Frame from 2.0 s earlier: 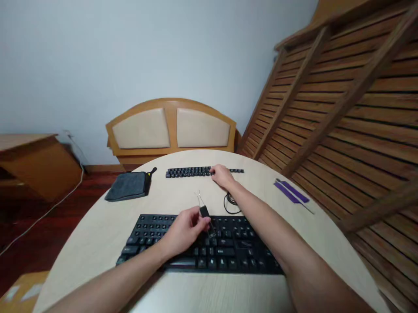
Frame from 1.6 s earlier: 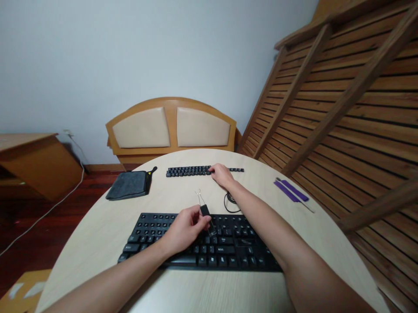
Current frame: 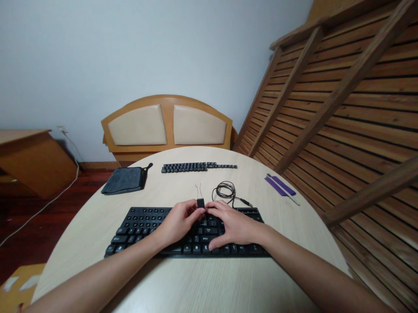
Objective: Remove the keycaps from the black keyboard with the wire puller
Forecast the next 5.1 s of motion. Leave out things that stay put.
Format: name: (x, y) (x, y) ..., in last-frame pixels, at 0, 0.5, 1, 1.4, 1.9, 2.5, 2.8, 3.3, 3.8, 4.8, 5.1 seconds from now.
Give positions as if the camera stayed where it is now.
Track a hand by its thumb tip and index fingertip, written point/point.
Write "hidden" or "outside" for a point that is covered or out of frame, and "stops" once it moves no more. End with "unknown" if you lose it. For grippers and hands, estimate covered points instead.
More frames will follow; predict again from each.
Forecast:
wire keycap puller with black handle: (201, 204) (203, 214) (201, 209) (198, 204) (199, 205) (198, 203) stops
black keycap: hidden hidden hidden hidden hidden hidden hidden (205, 218) (204, 218) (212, 169) (210, 168)
left hand: (205, 210)/(203, 217) (205, 221)/(203, 225) (205, 214)/(201, 221) (204, 210)/(200, 216) stops
right hand: (211, 250)/(202, 214) (211, 249)/(206, 222) (208, 232)/(205, 223) (203, 224)/(206, 224) (205, 226)/(205, 218) (203, 225)/(202, 219) (203, 228)/(202, 223) (206, 224)/(205, 219) (206, 224)/(203, 219) (215, 173)/(213, 170) (213, 171)/(212, 169)

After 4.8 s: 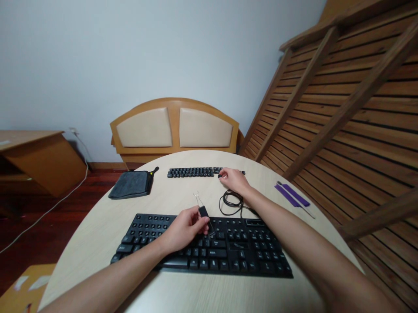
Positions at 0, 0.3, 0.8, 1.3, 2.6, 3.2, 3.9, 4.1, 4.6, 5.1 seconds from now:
wire keycap puller with black handle: (203, 212) (203, 212) (203, 213) (205, 214) (212, 221) (207, 219) (203, 216) (201, 211) (204, 215) (206, 217)
black keycap: hidden hidden hidden hidden hidden hidden (220, 237) (225, 230) (224, 178) (221, 176)
left hand: (211, 218)/(207, 225) (211, 218)/(207, 225) (210, 219)/(207, 226) (211, 220)/(208, 228) (219, 233)/(217, 229) (218, 226)/(214, 222) (216, 221)/(211, 217) (213, 216)/(208, 211) (213, 220)/(211, 217) (215, 223)/(214, 220)
right hand: (221, 179)/(220, 176) (220, 177)/(218, 174) (219, 176)/(216, 173) (223, 180)/(221, 175) (222, 255)/(219, 235) (219, 239)/(217, 235) (220, 238)/(217, 234) (223, 230)/(220, 226) (225, 178)/(224, 177) (223, 176)/(222, 175)

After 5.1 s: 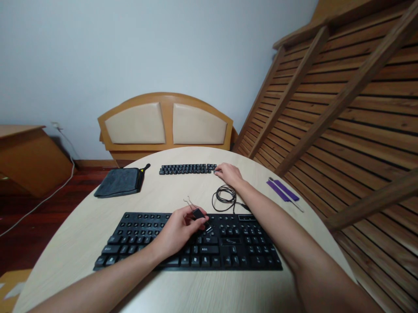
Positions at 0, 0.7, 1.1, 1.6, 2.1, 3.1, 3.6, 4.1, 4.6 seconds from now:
black keyboard: (190, 240) (190, 240) (190, 240) (190, 241) (170, 245) stops
wire keycap puller with black handle: (198, 214) (196, 215) (195, 214) (197, 212) (194, 209) (200, 219) (200, 228) (200, 221) (196, 212)
left hand: (208, 219)/(207, 217) (207, 218)/(207, 216) (205, 218)/(206, 215) (207, 215)/(208, 215) (201, 214)/(200, 212) (205, 227)/(203, 230) (206, 234)/(204, 238) (206, 228)/(204, 232) (204, 219)/(202, 220)
right hand: (216, 173)/(216, 171) (214, 173)/(214, 170) (218, 170)/(218, 168) (244, 274)/(222, 222) (216, 276)/(201, 225) (208, 243)/(205, 234) (206, 243)/(206, 235) (202, 241)/(207, 236) (205, 237)/(204, 224)

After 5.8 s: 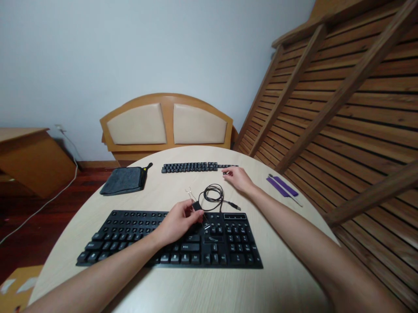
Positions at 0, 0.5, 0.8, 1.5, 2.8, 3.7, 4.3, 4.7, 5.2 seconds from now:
wire keycap puller with black handle: (197, 206) (197, 208) (197, 208) (198, 208) (201, 210) (204, 212) (201, 208) stops
right hand: (224, 176)/(221, 172) (224, 171)/(220, 168) (223, 170)/(219, 168) (226, 176)/(224, 175) (212, 238)/(209, 227) (209, 232)/(210, 228) (210, 228)/(210, 224) (210, 231)/(209, 218) (209, 230)/(207, 226)

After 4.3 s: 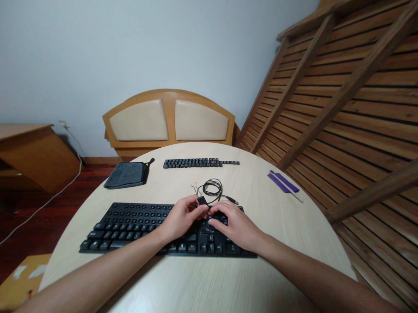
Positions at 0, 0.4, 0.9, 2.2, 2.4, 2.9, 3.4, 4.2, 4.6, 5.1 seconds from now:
black keycap: (209, 217) (210, 218) (210, 219) (226, 165) stops
right hand: (210, 221)/(211, 217) (211, 223)/(210, 211) (209, 223)/(207, 218) (227, 169)/(226, 166) (227, 168)/(225, 165) (225, 166)/(224, 164) (228, 168)/(226, 163) (226, 167)/(223, 164) (229, 173)/(226, 166) (227, 252)/(215, 207)

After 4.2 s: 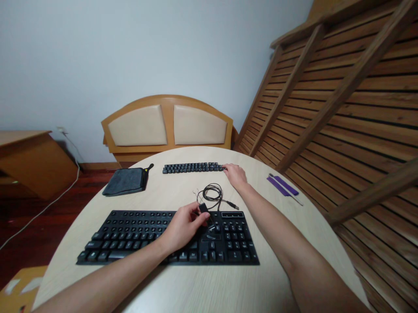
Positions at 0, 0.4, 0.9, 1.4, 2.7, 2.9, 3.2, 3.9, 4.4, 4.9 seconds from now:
wire keycap puller with black handle: (202, 208) (203, 208) (204, 209) (203, 208) (207, 212) (207, 212) (207, 212) (209, 217) (204, 209) (207, 211)
left hand: (210, 214)/(207, 218) (210, 214)/(207, 219) (211, 215)/(210, 219) (209, 213)/(208, 219) (212, 218)/(207, 226) (212, 218)/(207, 226) (212, 218)/(207, 225) (214, 222)/(211, 229) (211, 215)/(208, 223) (212, 217)/(210, 225)
right hand: (225, 171)/(223, 168) (228, 177)/(225, 170) (229, 259)/(216, 212) (215, 255)/(208, 216) (213, 232)/(214, 228) (214, 231)/(214, 228) (213, 231)/(213, 228) (213, 231)/(214, 228) (212, 229)/(212, 227) (212, 234)/(213, 226)

